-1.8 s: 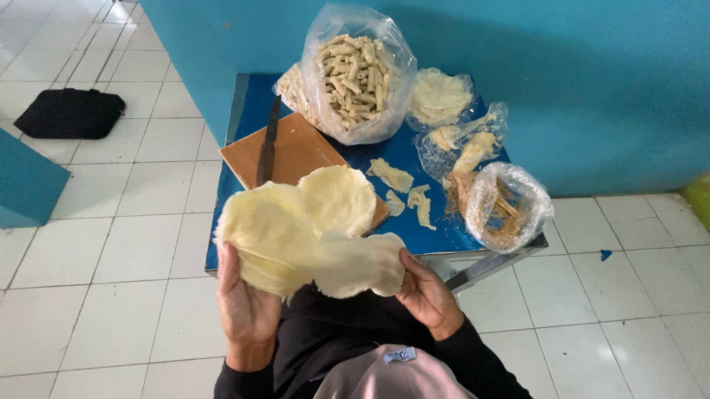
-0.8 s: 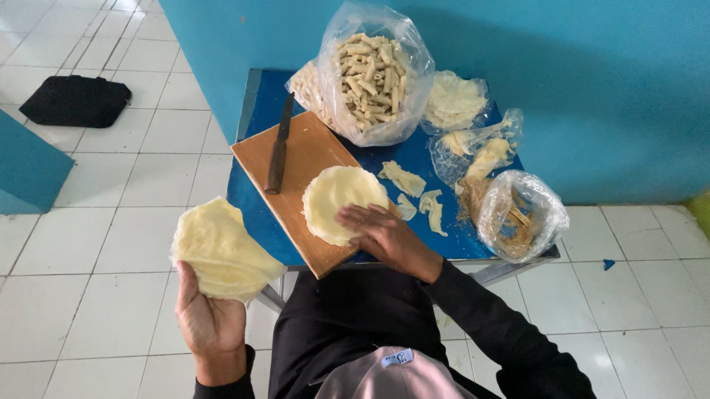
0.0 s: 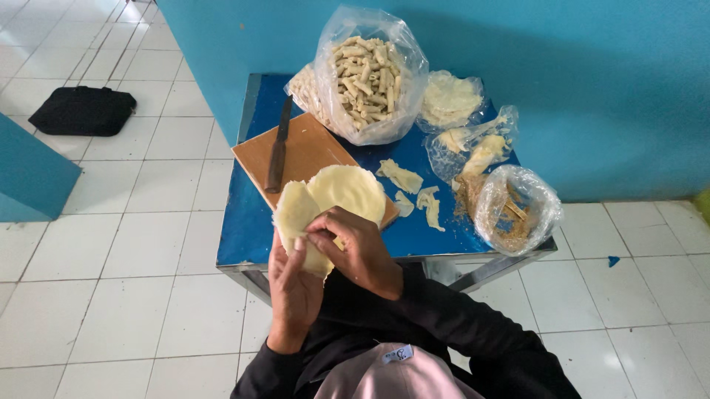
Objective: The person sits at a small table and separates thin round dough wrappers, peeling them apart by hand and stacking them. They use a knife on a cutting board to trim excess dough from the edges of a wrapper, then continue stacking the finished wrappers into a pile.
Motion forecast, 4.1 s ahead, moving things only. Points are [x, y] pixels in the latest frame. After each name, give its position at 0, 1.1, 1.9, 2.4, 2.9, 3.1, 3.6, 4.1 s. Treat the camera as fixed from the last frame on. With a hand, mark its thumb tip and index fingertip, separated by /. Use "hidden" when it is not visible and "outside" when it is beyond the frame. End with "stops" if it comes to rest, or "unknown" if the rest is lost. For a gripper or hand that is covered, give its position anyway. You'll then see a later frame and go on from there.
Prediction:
thin bunch of dough wrappers: [300, 225] [323, 276] [254, 258] [232, 255] [243, 251] [256, 241] [339, 216] [361, 239]
thin round dough wrapper: hidden [353, 276] [425, 211] [344, 200] stops
left hand: [293, 240]/[297, 207] [311, 251]/[334, 243] [210, 255]/[241, 235] [187, 259]/[213, 233] [198, 254]/[224, 229] [210, 248]/[235, 220] [314, 239]/[351, 218] [347, 252]/[361, 231]
right hand: [314, 238]/[313, 229] [357, 251]/[339, 245] [450, 201]/[435, 191] [344, 225]/[336, 215] [335, 238]/[328, 221] [329, 222]/[317, 194] [341, 253]/[348, 237] [365, 245]/[360, 240]

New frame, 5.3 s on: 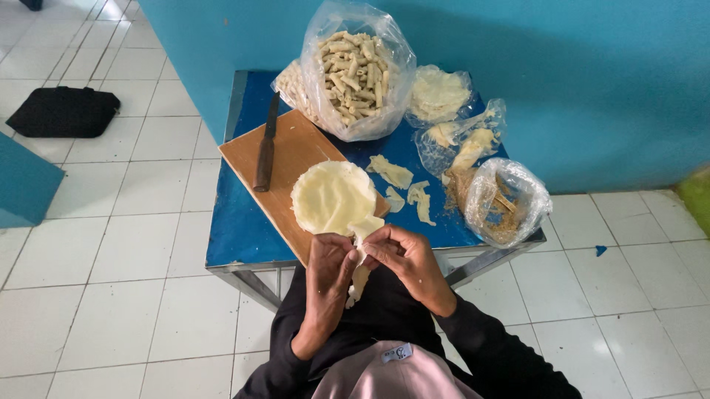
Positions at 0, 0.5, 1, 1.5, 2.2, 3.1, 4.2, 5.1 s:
thin bunch of dough wrappers: [362, 249] [372, 250] [371, 253] [374, 262] [381, 272] [383, 281] [354, 278] [202, 274]
thin round dough wrapper: hidden hidden hidden hidden hidden hidden [389, 258] [428, 189]
left hand: [354, 253]/[352, 241] [361, 256]/[361, 255] [358, 255]/[361, 253] [362, 267]/[364, 266] [377, 270]/[369, 264] [385, 270]/[366, 268] [328, 268]/[351, 258] [162, 287]/[178, 259]
right hand: [370, 248]/[366, 247] [374, 254]/[372, 252] [395, 242]/[385, 245] [382, 257]/[382, 254] [401, 270]/[391, 261] [397, 269]/[385, 258] [418, 261]/[401, 254] [458, 189]/[438, 184]

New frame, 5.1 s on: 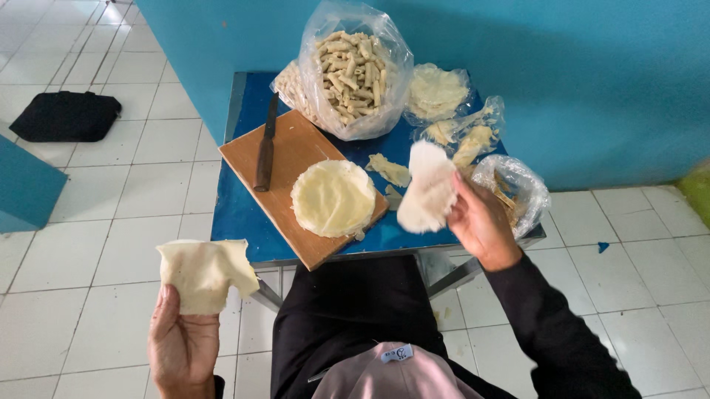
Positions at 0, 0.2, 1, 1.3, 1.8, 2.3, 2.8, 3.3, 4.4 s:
knife with dark wooden handle: [268, 141] [268, 141] [268, 141] [268, 141] [268, 141] [268, 141] [268, 141] [268, 141] [345, 205]
thin bunch of dough wrappers: [204, 274] [194, 272] [213, 242] [287, 200] [334, 197] [339, 200] [330, 201] [330, 201] hidden
thin round dough wrapper: [427, 187] [346, 137] [329, 200] [338, 200] hidden hidden hidden hidden hidden
left hand: [165, 287]/[181, 260] [155, 288]/[172, 259] [174, 253]/[192, 221] [250, 203]/[273, 177] [311, 204]/[302, 161] [317, 200]/[321, 170] [356, 213]/[344, 176] [358, 212]/[342, 172] [291, 195]/[282, 166]
right hand: [457, 186]/[437, 182] [374, 179]/[357, 168] [343, 214]/[331, 183] [356, 176]/[333, 158] [352, 184]/[351, 151] [350, 177]/[348, 151] [346, 190]/[337, 165] [336, 198]/[329, 166] [368, 235]/[353, 202]

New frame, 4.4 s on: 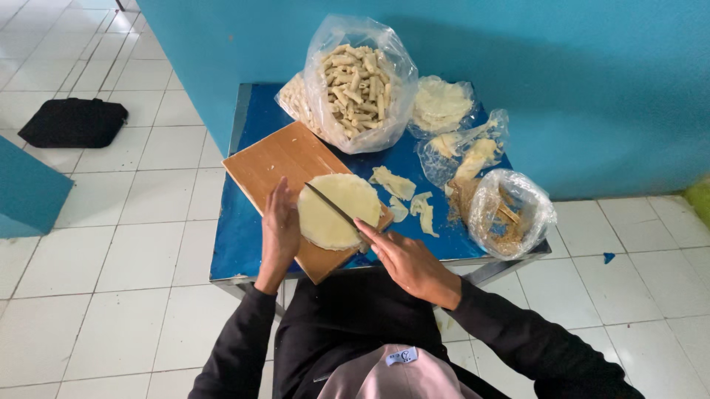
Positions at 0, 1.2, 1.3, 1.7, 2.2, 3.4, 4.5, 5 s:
knife with dark wooden handle: [348, 218] [348, 217] [348, 217] [345, 210] [346, 212] [347, 213] [366, 224] [367, 226]
left hand: [294, 206]/[285, 177] [324, 226]/[334, 194] [324, 226]/[334, 195] [326, 226]/[334, 194] [327, 224]/[335, 192] [328, 225]/[337, 194] [346, 241]/[360, 200] [345, 243]/[359, 202]
right hand: [372, 247]/[356, 214] [370, 250]/[355, 214] [369, 249]/[353, 213] [359, 235]/[342, 200] [363, 236]/[345, 202] [371, 242]/[354, 206] [388, 255]/[370, 216] [390, 262]/[374, 223]

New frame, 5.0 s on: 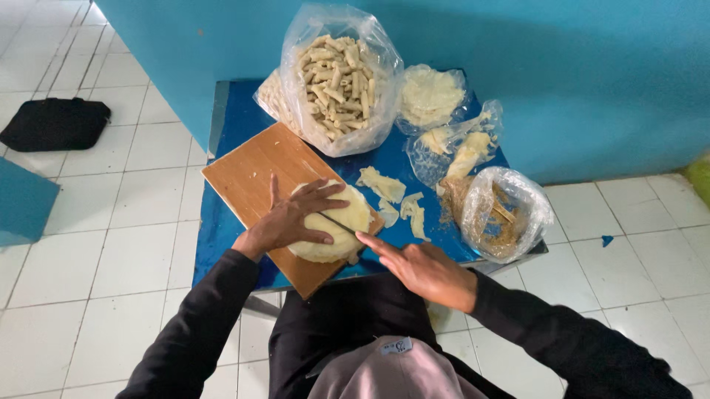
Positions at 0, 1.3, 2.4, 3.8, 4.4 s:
knife with dark wooden handle: [355, 233] [371, 244] [367, 235] [291, 177] [304, 172]
left hand: [335, 247]/[348, 204] [338, 244]/[350, 202] [341, 242]/[351, 200] [313, 214]/[315, 191] [314, 217]/[315, 205]
right hand: [382, 266]/[363, 228] [401, 278]/[385, 238] [394, 268]/[377, 233] [328, 203]/[307, 175] [342, 195]/[325, 164]

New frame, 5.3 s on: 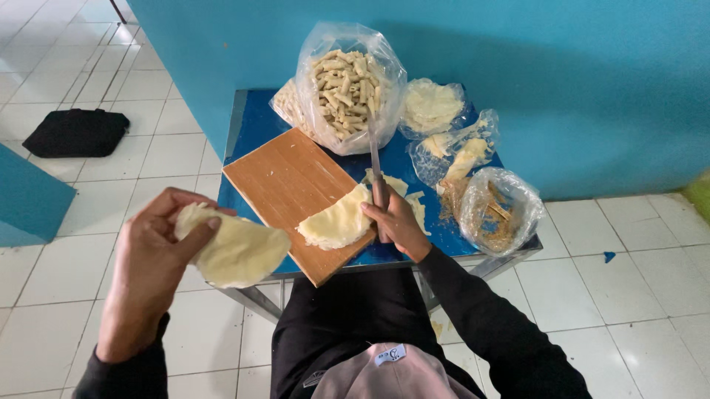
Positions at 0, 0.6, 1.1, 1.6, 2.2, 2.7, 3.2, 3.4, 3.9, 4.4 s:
knife with dark wooden handle: [376, 168] [389, 152] [366, 153] [363, 156] [365, 246] [365, 249] [363, 235] [355, 231] [360, 237] [364, 244]
half-round stack of dough wrappers: [234, 248] [344, 206] [342, 218] stops
left hand: [217, 218]/[215, 206] [316, 191]/[312, 188] [311, 213]/[310, 205] [308, 222]/[312, 213] [312, 228]/[313, 217] [341, 242]/[361, 204] stops
right hand: [365, 203]/[368, 184] [380, 183]/[373, 168] [364, 195]/[367, 175] [364, 194]/[369, 170] [375, 281]/[383, 255] [374, 285]/[384, 260] [375, 267]/[379, 241] [371, 253]/[375, 238] [371, 259]/[379, 245] [372, 271]/[385, 258]

